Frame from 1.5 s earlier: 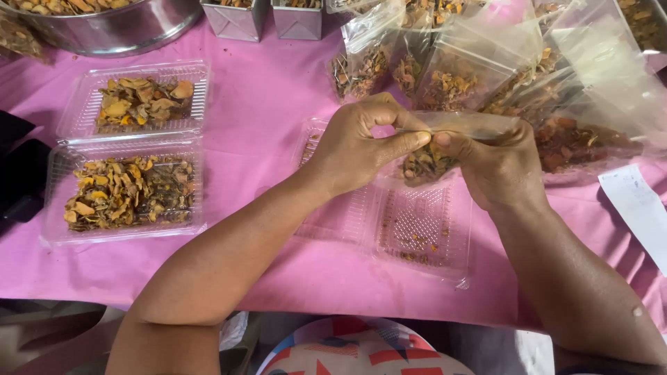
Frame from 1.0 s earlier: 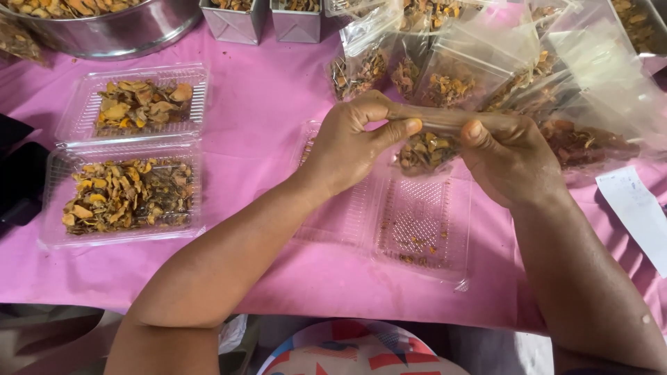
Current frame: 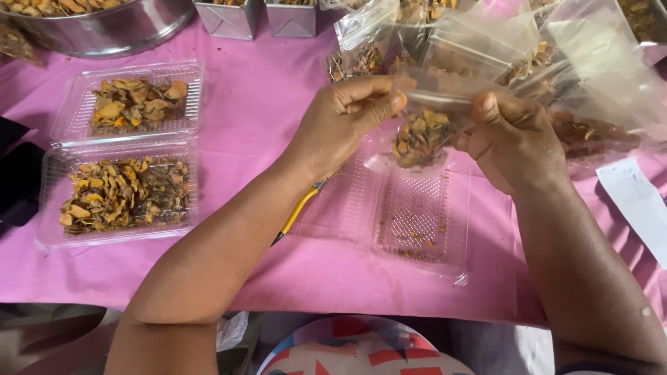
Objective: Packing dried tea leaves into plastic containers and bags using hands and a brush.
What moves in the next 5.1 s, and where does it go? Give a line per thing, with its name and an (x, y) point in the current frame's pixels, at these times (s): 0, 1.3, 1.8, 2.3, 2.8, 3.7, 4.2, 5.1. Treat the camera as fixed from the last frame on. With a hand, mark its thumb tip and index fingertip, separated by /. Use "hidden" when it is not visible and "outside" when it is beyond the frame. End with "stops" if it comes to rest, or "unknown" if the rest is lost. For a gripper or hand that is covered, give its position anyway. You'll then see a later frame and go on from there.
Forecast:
small zip bag of dried leaves: (427, 125) (393, 70) (416, 69) (426, 71) (426, 74) (419, 73) (419, 68) (421, 79)
left hand: (398, 106)/(407, 88) (352, 64)/(351, 59) (392, 109)/(382, 74) (398, 112)/(370, 63) (403, 122)/(375, 64) (400, 118)/(374, 52) (401, 115)/(379, 57) (423, 142)/(397, 47)
right hand: (487, 104)/(459, 120) (439, 126)/(432, 130) (444, 127)/(457, 117) (463, 116)/(481, 116) (470, 112)/(488, 110) (465, 113)/(478, 115) (465, 115)/(470, 93) (453, 122)/(453, 91)

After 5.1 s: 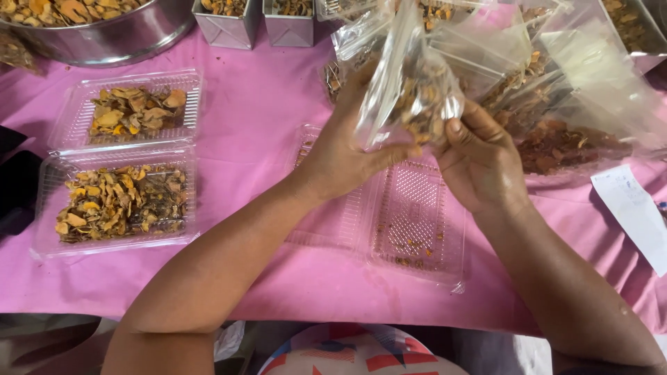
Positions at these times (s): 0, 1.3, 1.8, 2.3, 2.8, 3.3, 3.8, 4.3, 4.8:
small zip bag of dried leaves: (415, 89) (402, 129) (430, 121) (545, 132) (525, 141) (521, 131) (510, 150) (506, 131) (503, 130)
empty clear clamshell container: (375, 208) (375, 208) (375, 208) (375, 208) (377, 206) (378, 204) (371, 192) (380, 211) (381, 215)
left hand: (417, 150)/(390, 57) (426, 174)/(406, 77) (420, 182)/(397, 130) (395, 217)/(417, 151) (362, 268)/(374, 260) (359, 267)/(374, 253) (354, 266)/(374, 253) (352, 287)/(379, 272) (368, 286)/(383, 278)
right hand: (447, 130)/(446, 100) (402, 181)/(409, 111) (423, 157)/(411, 137) (538, 169)/(542, 133) (533, 170)/(547, 146) (536, 155)/(539, 148) (530, 175)/(555, 154) (542, 128)/(576, 106) (554, 138)/(553, 101)

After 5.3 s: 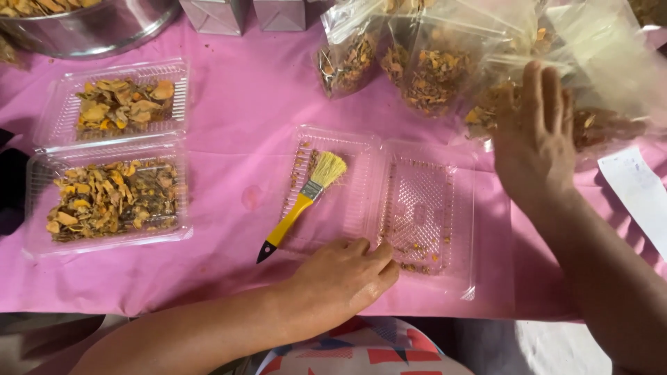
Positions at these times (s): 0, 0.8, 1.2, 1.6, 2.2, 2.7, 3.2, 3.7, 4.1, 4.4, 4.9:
empty clear clamshell container: (379, 206) (381, 212) (385, 202) (386, 207) (375, 213) (377, 210) (382, 207) (378, 212) (355, 207) (349, 85) (356, 23)
yellow-handled brush: (303, 203) (303, 203) (298, 224) (299, 223) (355, 221) (370, 245) (303, 199) (308, 364) (283, 341) (307, 302) (328, 256)
left hand: (363, 272)/(381, 272) (369, 282)/(388, 274) (373, 279)/(407, 257) (378, 281)/(397, 269) (379, 281)/(397, 268) (348, 266)/(374, 238) (287, 229)/(282, 203) outside/(268, 374) (228, 351)/(265, 326) (258, 339)/(299, 295) (292, 296)/(327, 280)
right hand: (524, 120)/(506, 88) (471, 153)/(470, 186) (330, 231)/(297, 220) (325, 217)/(300, 213) (384, 203)/(384, 201) (384, 234)/(381, 221) (365, 294)/(380, 240) (410, 261)/(378, 248) (379, 269)/(372, 247) (384, 140)/(432, 164) unknown

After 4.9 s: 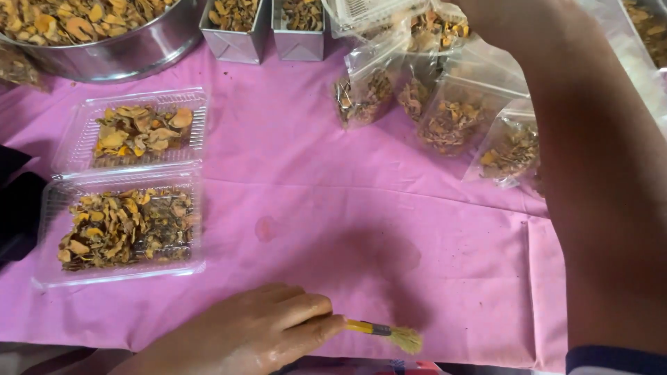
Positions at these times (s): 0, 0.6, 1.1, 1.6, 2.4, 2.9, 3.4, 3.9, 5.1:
empty clear clamshell container: (379, 64) (381, 16) hidden hidden hidden hidden hidden hidden hidden
yellow-handled brush: (360, 326) (375, 318) (381, 287) (324, 241) (225, 249) (262, 222) (275, 245) (401, 285) (492, 189)
clear clamshell container of dried leaves: (125, 182) (125, 182) (125, 182) (125, 182) (142, 180) (160, 181) (169, 204) (275, 258) (440, 260)
left hand: (306, 340)/(343, 324) (320, 334)/(355, 316) (331, 326)/(386, 297) (25, 192)/(29, 195) (59, 207)/(67, 213) (84, 194)/(83, 195) (107, 191)/(109, 192) (211, 239)/(209, 233) (415, 328)/(441, 319)

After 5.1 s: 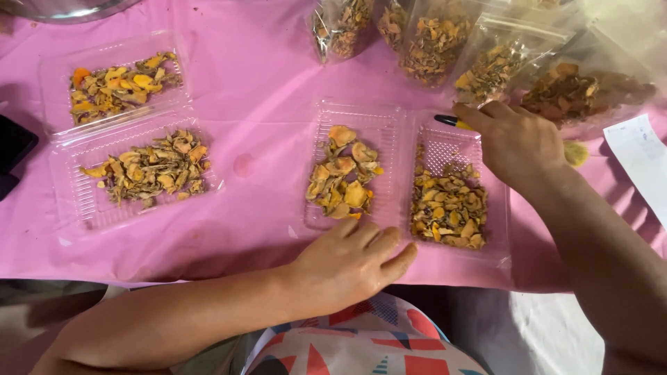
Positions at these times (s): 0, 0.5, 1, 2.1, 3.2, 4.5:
yellow-handled brush: (474, 127) (455, 119) (550, 63) (485, 122) (452, 105) (457, 108)
clear clamshell container of dried leaves: (404, 179) (377, 181) (375, 177) stops
zip bag of orange dried leaves: (436, 42) (436, 42) (436, 42) (436, 42) (448, 50) (449, 51)
left hand: (388, 256)/(412, 246) (357, 255)/(390, 239) (355, 251)/(385, 232) (352, 252)/(380, 236) (355, 254)/(383, 234) (357, 255)/(385, 233)
right hand: (501, 129)/(456, 109) (458, 110)/(440, 100) (529, 63)/(529, 53) (466, 121)/(463, 101) (439, 115)/(424, 90) (446, 112)/(440, 87)

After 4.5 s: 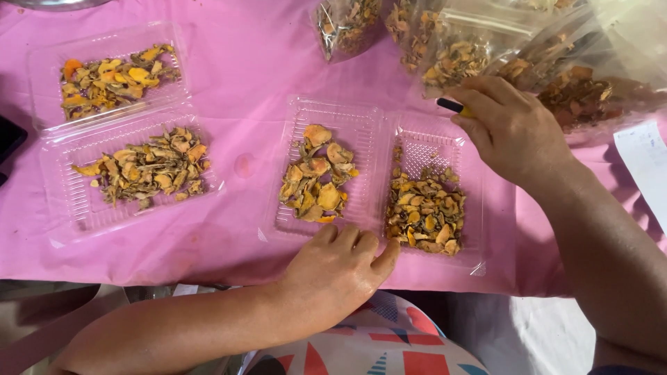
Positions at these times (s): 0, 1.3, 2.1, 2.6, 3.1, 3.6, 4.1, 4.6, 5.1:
yellow-handled brush: (467, 111) (439, 68) (446, 158) (483, 183) (442, 182) (506, 200) (514, 230) (516, 214) (521, 224)
zip bag of orange dried leaves: (464, 54) (412, 49) (416, 58) stops
left hand: (362, 261)/(391, 239) (363, 264)/(392, 239) (357, 263)/(391, 242) (356, 260)/(384, 242) (361, 262)/(383, 241) (358, 260)/(383, 241) (360, 258)/(381, 239) (358, 259)/(380, 240) (351, 253)/(371, 239)
right hand: (456, 115)/(450, 89) (432, 79)/(423, 40) (447, 168)/(437, 153) (490, 192)/(478, 173) (454, 198)/(434, 176) (511, 207)/(498, 187) (513, 232)/(498, 216) (514, 219)/(501, 195) (527, 234)/(508, 208)

